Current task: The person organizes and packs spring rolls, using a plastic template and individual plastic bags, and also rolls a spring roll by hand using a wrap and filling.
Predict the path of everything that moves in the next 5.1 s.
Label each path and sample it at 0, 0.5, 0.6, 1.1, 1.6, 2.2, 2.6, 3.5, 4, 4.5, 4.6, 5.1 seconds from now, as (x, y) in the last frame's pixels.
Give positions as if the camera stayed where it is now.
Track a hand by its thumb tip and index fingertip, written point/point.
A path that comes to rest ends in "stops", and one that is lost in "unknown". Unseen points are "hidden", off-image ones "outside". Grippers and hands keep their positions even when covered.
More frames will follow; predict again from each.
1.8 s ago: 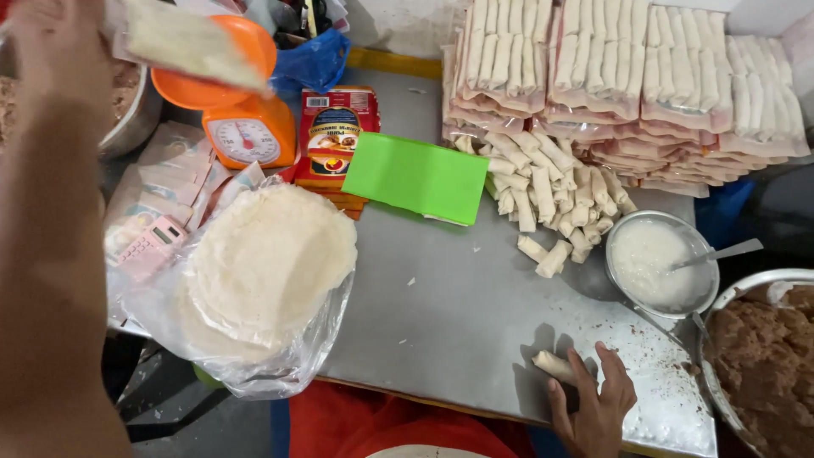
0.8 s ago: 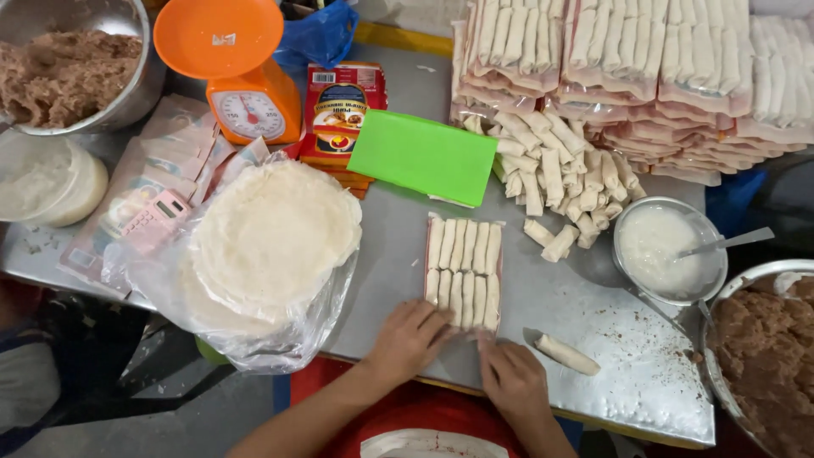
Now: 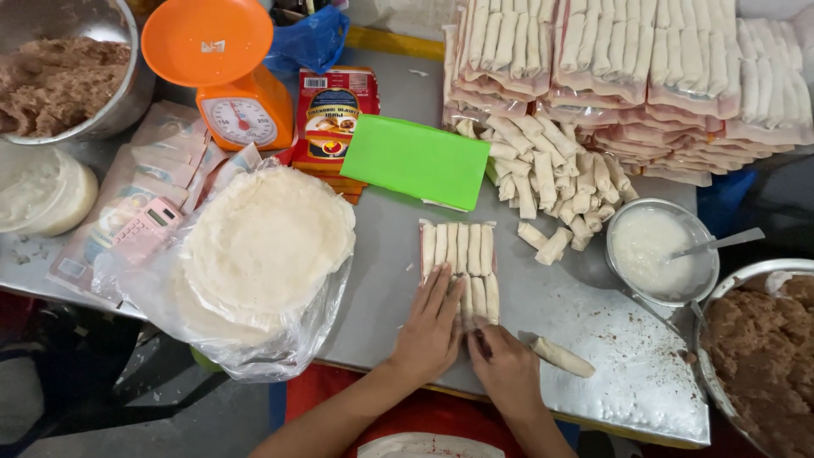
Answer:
spring roll: (562, 356) (562, 356) (562, 356) (533, 370) (475, 352) (480, 353) (477, 348) (469, 303) hidden hidden hidden hidden
spring roll: (467, 300) (519, 357) (542, 272) hidden hidden hidden hidden hidden hidden hidden hidden hidden
left hand: (457, 317)/(461, 280) (463, 325)/(459, 278) (464, 324)/(459, 279) (461, 317)/(461, 278) (456, 317)/(461, 280) (446, 313)/(459, 279) (455, 317)/(460, 280) (457, 320)/(463, 282) (469, 328)/(465, 283) (466, 329)/(467, 284) (466, 328)/(467, 284) (436, 336)/(441, 305)
right hand: (472, 335)/(477, 319) (545, 368)/(545, 373) (568, 303)/(572, 280) (553, 404)/(548, 381) (483, 382)/(488, 379) (493, 381)/(500, 393) (482, 375)/(492, 379) (478, 348)/(487, 340) (485, 327)/(486, 328) (487, 321)/(483, 324) (484, 323)/(483, 324) (444, 338)/(465, 279)

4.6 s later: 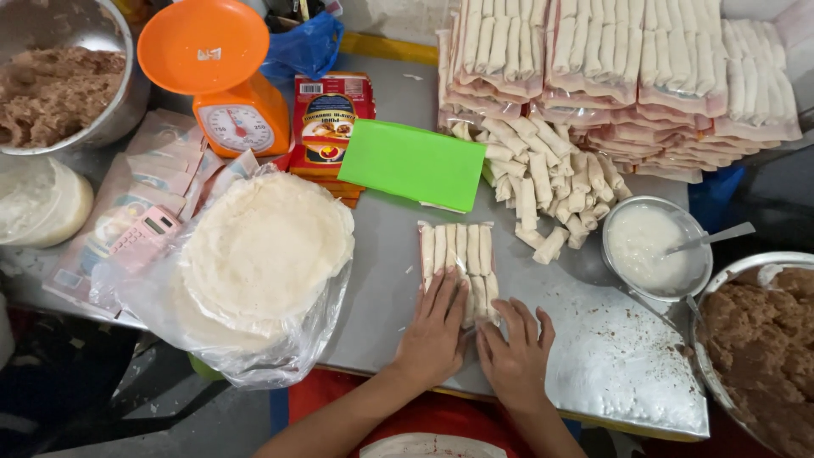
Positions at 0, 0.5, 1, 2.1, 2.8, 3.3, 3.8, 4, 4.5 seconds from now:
filled bag of spring rolls: (458, 275) (456, 278) (456, 278) (388, 344) (246, 185) (197, 22) (197, 42) stops
left hand: (466, 329)/(466, 285) (436, 338)/(441, 307) (426, 347)/(457, 317) (340, 372)/(348, 360) (175, 254)/(145, 182) (99, 1)/(107, 23) (103, 30)/(106, 50) (9, 54)/(43, 77) (84, 27)/(142, 70)
right hand: (484, 324)/(483, 325) (444, 340)/(464, 280) (455, 325)/(467, 273) (373, 422)/(371, 383) (495, 361)/(513, 319) (492, 354)/(510, 320) (494, 352)/(510, 323) (506, 362)/(537, 332) (508, 365)/(541, 334)

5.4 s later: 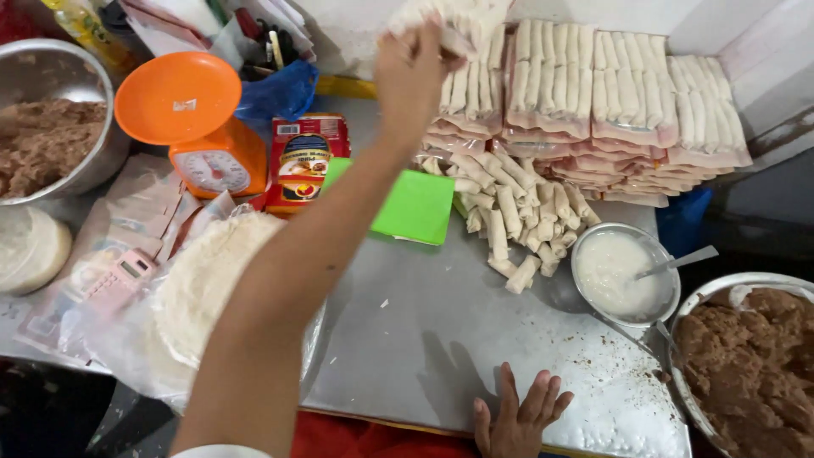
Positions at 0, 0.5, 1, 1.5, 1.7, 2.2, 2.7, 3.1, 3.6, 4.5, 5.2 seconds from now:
filled bag of spring rolls: (452, 22) (461, 80) stops
green plastic template: (394, 202) (384, 203) (402, 269) (363, 360) stops
spring roll: hidden hidden hidden (431, 241) (419, 246) (362, 353) (386, 365) (392, 380) (415, 369) (421, 367) (423, 373)
spring roll: hidden hidden hidden hidden (496, 242) (494, 237) (378, 399) (391, 393) (411, 383) (422, 379) (424, 385)
spring roll: hidden hidden hidden (499, 292) (500, 288) (464, 292) (464, 292) (457, 295) (419, 357) (424, 355) (424, 362)
spring roll: hidden hidden hidden (510, 286) (500, 303) (478, 292) (478, 292) (478, 292) (494, 288) (423, 342) (427, 350)
left hand: (434, 27)/(455, 51) (430, 201)/(429, 203) (377, 319)/(390, 314) (419, 245)/(427, 231) (411, 248)/(417, 235) (353, 363)/(363, 343) (379, 379)/(390, 353) (391, 406)/(394, 370) (412, 393)/(419, 344) (437, 392)/(433, 334) (436, 393)/(430, 346)
right hand: (479, 399)/(504, 368) (476, 400)/(498, 371) (516, 343)/(543, 310) (523, 308)/(514, 281) (514, 322)/(524, 278) (486, 256)/(513, 243) (412, 401)/(389, 388) (470, 306)/(468, 289) (512, 312)/(483, 293) (493, 193)/(517, 186) (504, 271)/(504, 254)

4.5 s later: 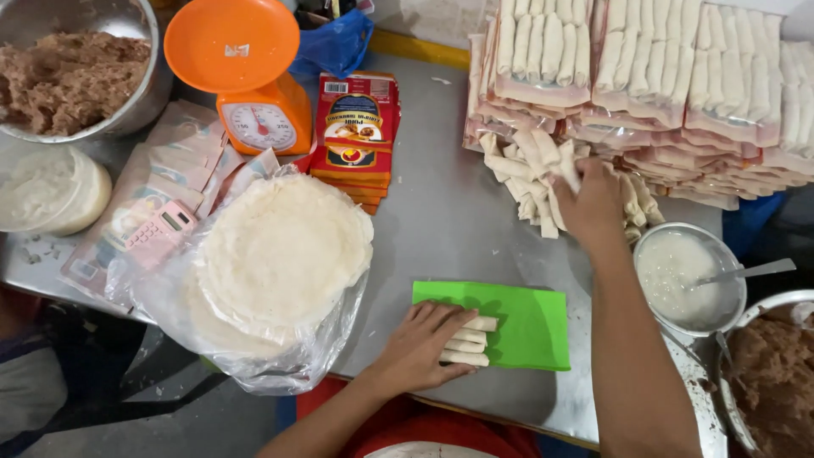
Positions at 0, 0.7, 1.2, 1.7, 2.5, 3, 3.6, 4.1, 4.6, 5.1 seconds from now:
spring roll: (466, 335) (465, 342) (465, 342) (465, 342) (465, 342) (465, 342) (457, 330) (452, 322) stops
spring roll: (473, 323) (473, 331) (472, 329) (472, 330) (472, 330) (472, 330) (456, 316) stops
spring roll: hidden (549, 244) (537, 250) (469, 316) (470, 319) (470, 318) (455, 303) stops
spring roll: hidden (510, 268) (510, 268) (505, 263) (474, 308) (471, 308) (455, 291) (458, 282) stops
spring roll: hidden hidden hidden hidden (548, 265) (468, 270) (468, 270) (466, 255) (486, 278) (517, 230)
spring roll: hidden hidden (529, 305) (529, 305) (536, 289) (475, 292) (507, 297) (553, 277) (556, 267) (559, 256)
spring roll: hidden hidden (513, 236) (513, 236) (513, 236) (513, 236) (513, 236) (513, 236) (510, 236) (532, 317)
left hand: (475, 372)/(476, 314) (474, 373)/(472, 326) (473, 372)/(473, 326) (474, 374)/(469, 304) (479, 377)/(466, 303) (481, 374)/(469, 306) (444, 327)/(425, 266) (453, 260)/(459, 247) (472, 282)/(478, 278) (510, 247)/(511, 227)
right hand: (554, 174)/(579, 168) (567, 259)/(571, 241) (556, 276)/(559, 253) (525, 275)/(527, 254) (541, 314)/(543, 291) (511, 302)/(487, 286) (480, 305)/(484, 274) (570, 292)/(567, 276) (529, 255)/(499, 220) (549, 341)/(550, 314)

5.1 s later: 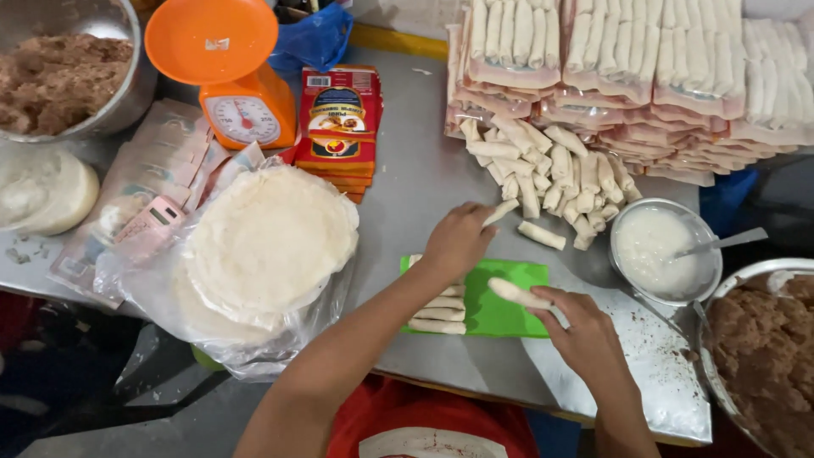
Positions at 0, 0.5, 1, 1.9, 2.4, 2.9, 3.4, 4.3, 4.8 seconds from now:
spring roll: (500, 212) (499, 308) (497, 321) stops
spring roll: (542, 235) (542, 235) (539, 245) (498, 308) stops
spring roll: (516, 294) (496, 330) (492, 334) (486, 335) stops
spring roll: hidden hidden hidden hidden hidden hidden (469, 180) (510, 250) (510, 292)
spring roll: hidden hidden hidden hidden hidden hidden (484, 187) (542, 242) (542, 242)
left hand: (494, 229)/(495, 210) (484, 314)/(499, 308) (491, 341)/(492, 317) (491, 196)/(487, 154) (494, 276)/(491, 257) (471, 197)/(471, 188) (485, 295)/(485, 292) (486, 263)/(500, 248) (477, 288)/(490, 287)
right hand: (535, 318)/(534, 291) (516, 340)/(503, 318) (560, 252)/(549, 242) (508, 171)/(520, 152) (565, 262)/(563, 254) (532, 266)/(541, 244) (459, 211)/(487, 201) (547, 282)/(549, 266) (536, 306)/(524, 293)

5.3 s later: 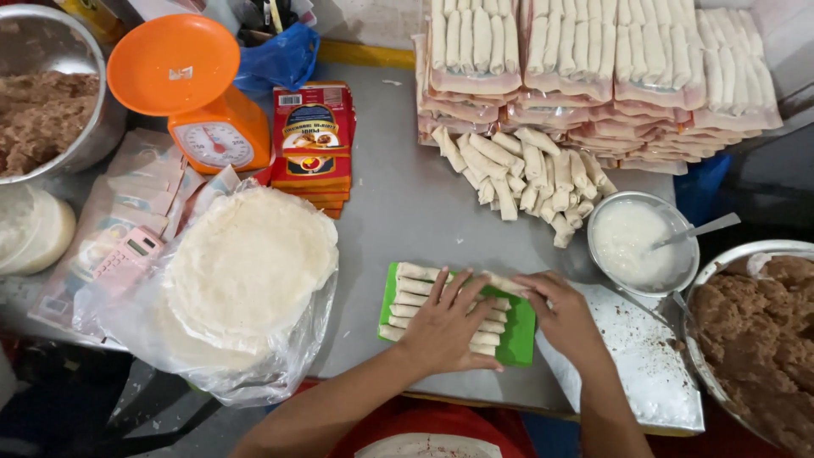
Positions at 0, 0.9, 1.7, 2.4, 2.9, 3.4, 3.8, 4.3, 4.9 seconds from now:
green plastic template: (458, 314) (458, 314) (458, 314) (458, 314) (458, 314) (486, 328) (530, 316) (503, 332) (541, 322)
printed plastic bag: (312, 121) (312, 121) (308, 121) (435, 337) (410, 360) (366, 265) (370, 264) (377, 265) (388, 265)
spring roll: (399, 335) (399, 335) (399, 335) (399, 335) (418, 336) (430, 337) (470, 299) (451, 329) (484, 303)
spring roll: (474, 349) (474, 349) (474, 349) hidden hidden (481, 354) (517, 337) (497, 352) (538, 347)
spring roll: (490, 304) (472, 294) (472, 294) hidden hidden hidden hidden hidden hidden
spring roll: (506, 284) (473, 283) (473, 283) (473, 283) (473, 283) hidden hidden hidden hidden
left hand: (508, 372)/(493, 301) (369, 284)/(382, 241) (325, 162)/(320, 166) (417, 308)/(422, 311) (406, 301)/(378, 324) (412, 229)/(404, 201) (415, 255)/(425, 248) (455, 300)/(433, 246) (444, 287)/(444, 258)
right hand: (529, 290)/(512, 274) (522, 298)/(524, 263) (533, 330)/(548, 290) (476, 359)/(463, 331) (457, 360)/(459, 325) (476, 367)/(486, 290) (509, 339)/(548, 296) (488, 364)/(501, 305) (528, 348)/(558, 306)

